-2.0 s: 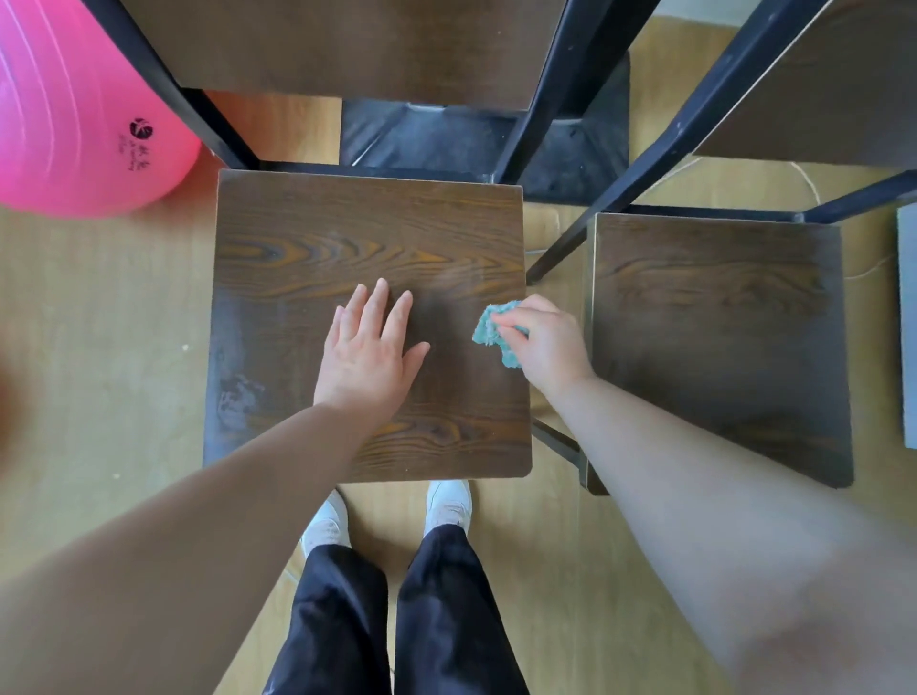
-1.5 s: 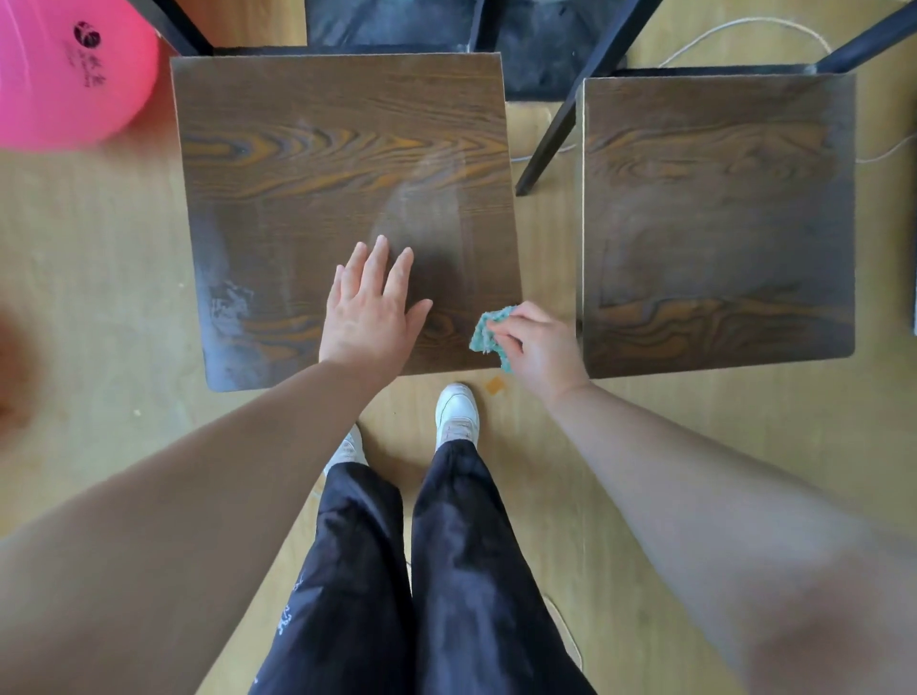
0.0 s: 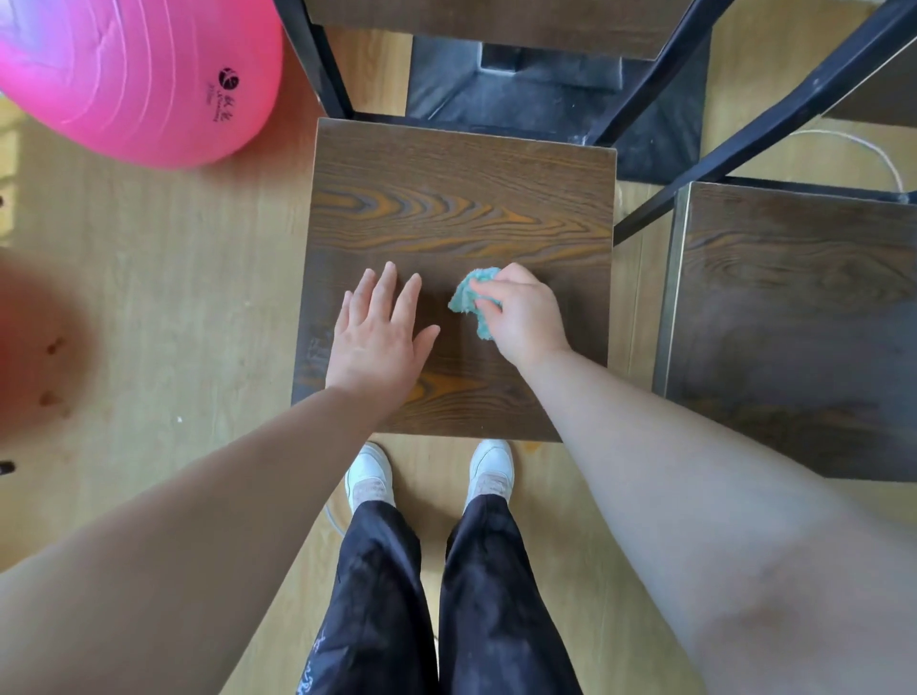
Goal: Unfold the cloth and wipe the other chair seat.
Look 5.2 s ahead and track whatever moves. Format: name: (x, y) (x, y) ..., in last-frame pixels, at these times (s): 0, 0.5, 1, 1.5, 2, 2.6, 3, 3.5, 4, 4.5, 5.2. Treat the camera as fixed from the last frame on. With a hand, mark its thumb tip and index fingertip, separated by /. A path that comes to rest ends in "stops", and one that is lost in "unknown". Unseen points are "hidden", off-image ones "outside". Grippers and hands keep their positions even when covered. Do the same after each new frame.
teal and white striped cloth: (476, 298) (437, 430) (589, 272) (561, 250) (495, 388) (562, 350) (589, 199) (560, 312) (534, 446) (579, 430) (414, 413)
left hand: (429, 324)/(407, 276) (413, 369)/(391, 320) (443, 344)/(421, 295) (470, 289)/(449, 238) (453, 353)/(434, 304) (458, 363)/(439, 315) (495, 300)/(477, 248) (496, 319)/(474, 270) (475, 361)/(456, 310) (424, 374)/(416, 323) (289, 379)/(279, 325)
right hand: (481, 297)/(475, 283) (439, 432)/(438, 427) (605, 259)/(602, 244) (566, 243)/(569, 232) (501, 391)/(492, 378) (571, 349)/(563, 330) (604, 185)/(596, 169) (564, 310)/(554, 301) (543, 446)/(528, 436) (588, 439)/(588, 416) (422, 419)/(420, 398)

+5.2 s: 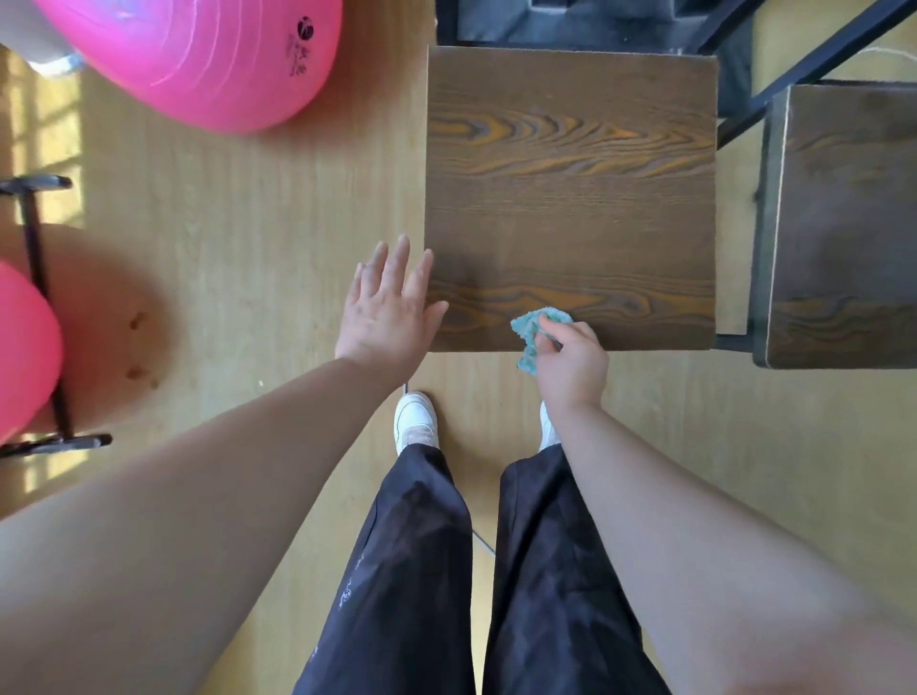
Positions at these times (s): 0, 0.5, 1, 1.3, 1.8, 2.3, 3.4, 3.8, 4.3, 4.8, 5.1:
teal and white striped cloth: (536, 334) (433, 332) (500, 232) (653, 123) (687, 70) (529, 66) (447, 255) (450, 336) (595, 208) (701, 75) (698, 97)
left hand: (437, 298)/(419, 250) (378, 301)/(354, 256) (421, 233)/(398, 187) (526, 156)/(500, 112) (559, 108)/(535, 71) (477, 133)/(447, 100) (384, 227)/(355, 189) (395, 267)/(372, 225) (504, 202)/(481, 159) (626, 109)/(603, 69) (621, 136)/(599, 97)
right hand: (545, 338)/(540, 320) (439, 334)/(433, 318) (512, 224)/(510, 208) (675, 108)/(674, 98) (700, 56)/(704, 53) (540, 52)/(542, 41) (451, 256)/(440, 243) (456, 340)/(445, 332) (609, 200)/(597, 192) (724, 53)/(705, 52) (719, 73)/(705, 71)

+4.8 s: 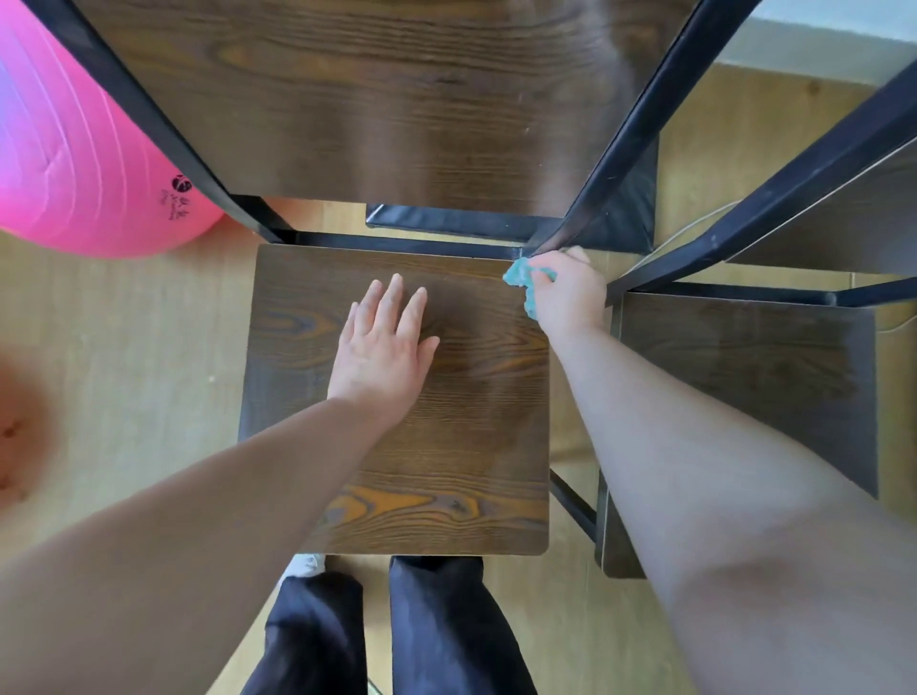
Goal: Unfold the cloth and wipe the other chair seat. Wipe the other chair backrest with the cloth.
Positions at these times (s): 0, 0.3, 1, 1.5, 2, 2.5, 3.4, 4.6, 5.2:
teal and white striped cloth: (526, 282) (525, 301) (465, 515) (514, 527) (370, 511) (254, 515) (143, 236) (213, 227) (55, 57)
left hand: (427, 332)/(413, 286) (430, 351)/(416, 306) (415, 454)/(408, 400) (351, 452)/(344, 398) (208, 465)/(197, 415) (120, 489)/(106, 438) (20, 255)/outside (92, 265)/(84, 204) (81, 255)/(64, 177)
right hand: (545, 267)/(529, 263) (540, 285)/(533, 276) (479, 518)/(468, 511) (525, 527)/(527, 502) (380, 510)/(380, 494) (267, 519)/(267, 507) (165, 236)/(149, 203) (215, 231)/(216, 214) (64, 68)/(78, 31)

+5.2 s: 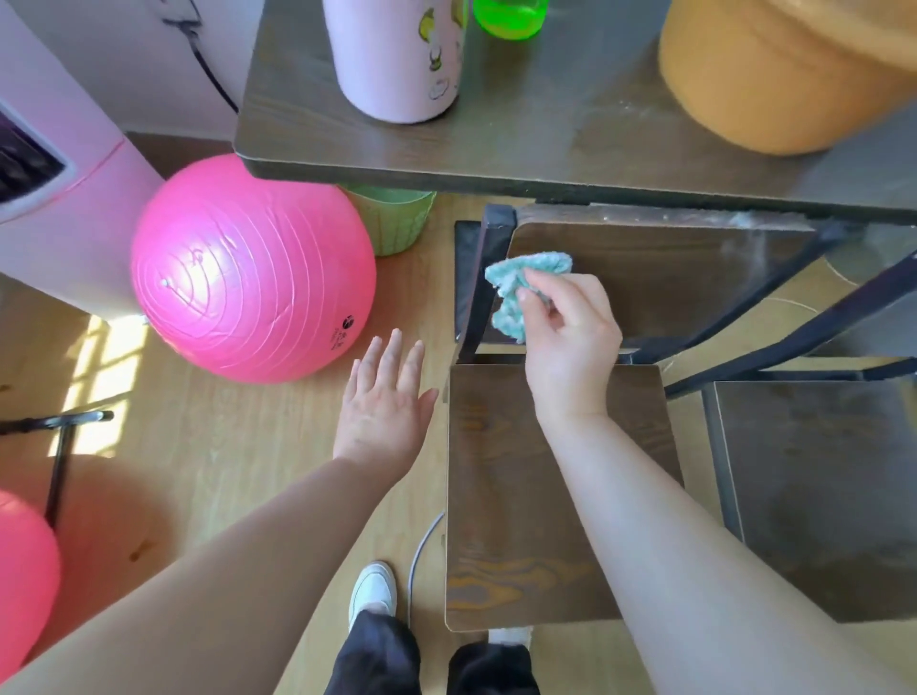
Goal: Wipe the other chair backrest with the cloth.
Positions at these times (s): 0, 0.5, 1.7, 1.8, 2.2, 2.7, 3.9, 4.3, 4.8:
teal and white striped cloth: (519, 288) (537, 233) (541, 317) (580, 278) (609, 248) (565, 349) (615, 471) (629, 470) (605, 506)
left hand: (429, 383)/(412, 336) (457, 383)/(439, 336) (475, 421)/(456, 375) (483, 423)/(466, 375) (527, 383)/(513, 335) (521, 392)/(502, 350) (573, 443)/(575, 453) (580, 466)/(581, 468) (562, 504)/(537, 471)
right hand: (529, 294)/(532, 277) (549, 237)/(552, 236) (546, 315)/(548, 316) (591, 282)/(593, 281) (622, 250)/(623, 250) (571, 348)/(570, 347) (649, 476)/(646, 477) (685, 484)/(673, 478) (663, 513)/(670, 509)

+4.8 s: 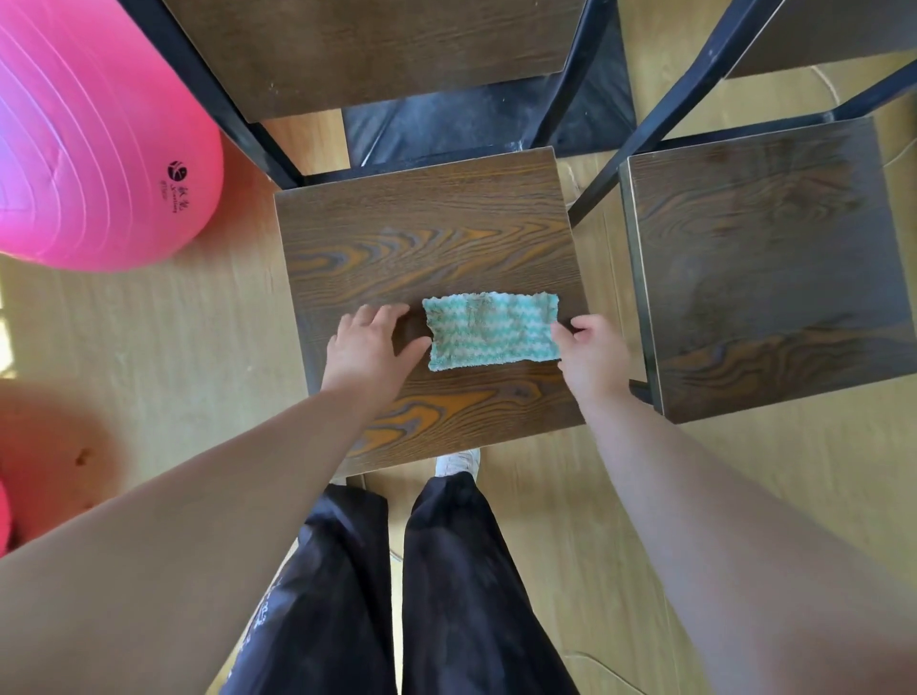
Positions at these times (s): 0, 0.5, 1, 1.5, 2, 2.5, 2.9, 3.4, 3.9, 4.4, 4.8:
teal and white striped cloth: (491, 330) (482, 328) (458, 330) (444, 309) outside outside (442, 99) outside outside (515, 33) (570, 25)
left hand: (423, 333)/(400, 303) (407, 328)/(377, 275) (380, 332)/(345, 278) (356, 315)/(319, 252) (308, 135)/(236, 17) (319, 150)/(254, 55) (354, 179)/(295, 95) (412, 95)/outside (449, 96)/outside (438, 153)/(398, 68) (467, 127)/(422, 31)
right hand: (553, 324)/(567, 320) (525, 327)/(528, 326) (468, 334)/(472, 308) (444, 309)/(449, 299) outside outside (450, 120)/(445, 107) outside outside (510, 56)/(520, 34) (559, 53)/(582, 24)

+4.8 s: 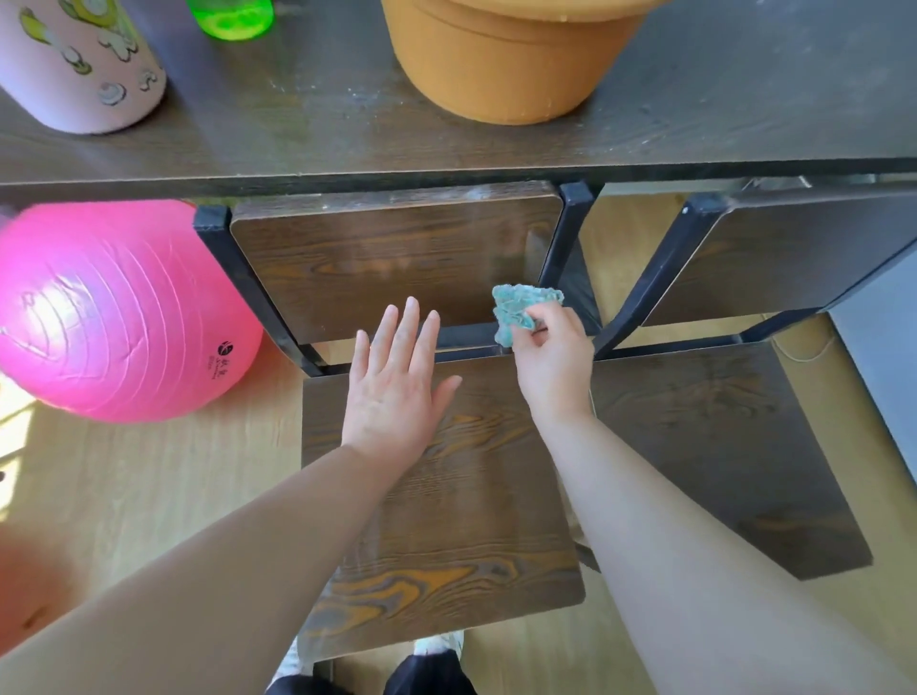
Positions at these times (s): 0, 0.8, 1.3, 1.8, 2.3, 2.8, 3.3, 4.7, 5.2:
teal and white striped cloth: (521, 310) (529, 282) (518, 333) (575, 208) (531, 327) (511, 356) (432, 364) (511, 418) (410, 435)
left hand: (451, 370)/(425, 313) (469, 359)/(447, 302) (451, 384)/(431, 331) (478, 385)/(457, 326) (451, 390)/(433, 335) (416, 404)/(400, 359) (359, 416)/(338, 372) (333, 461)/(315, 415) (295, 478)/(276, 433)
right hand: (515, 325)/(529, 309) (527, 291)/(536, 286) (518, 342)/(524, 332) (571, 228)/(582, 220) (532, 332)/(536, 326) (513, 358)/(521, 354) (432, 376)/(436, 358) (510, 430)/(525, 399) (416, 440)/(422, 410)

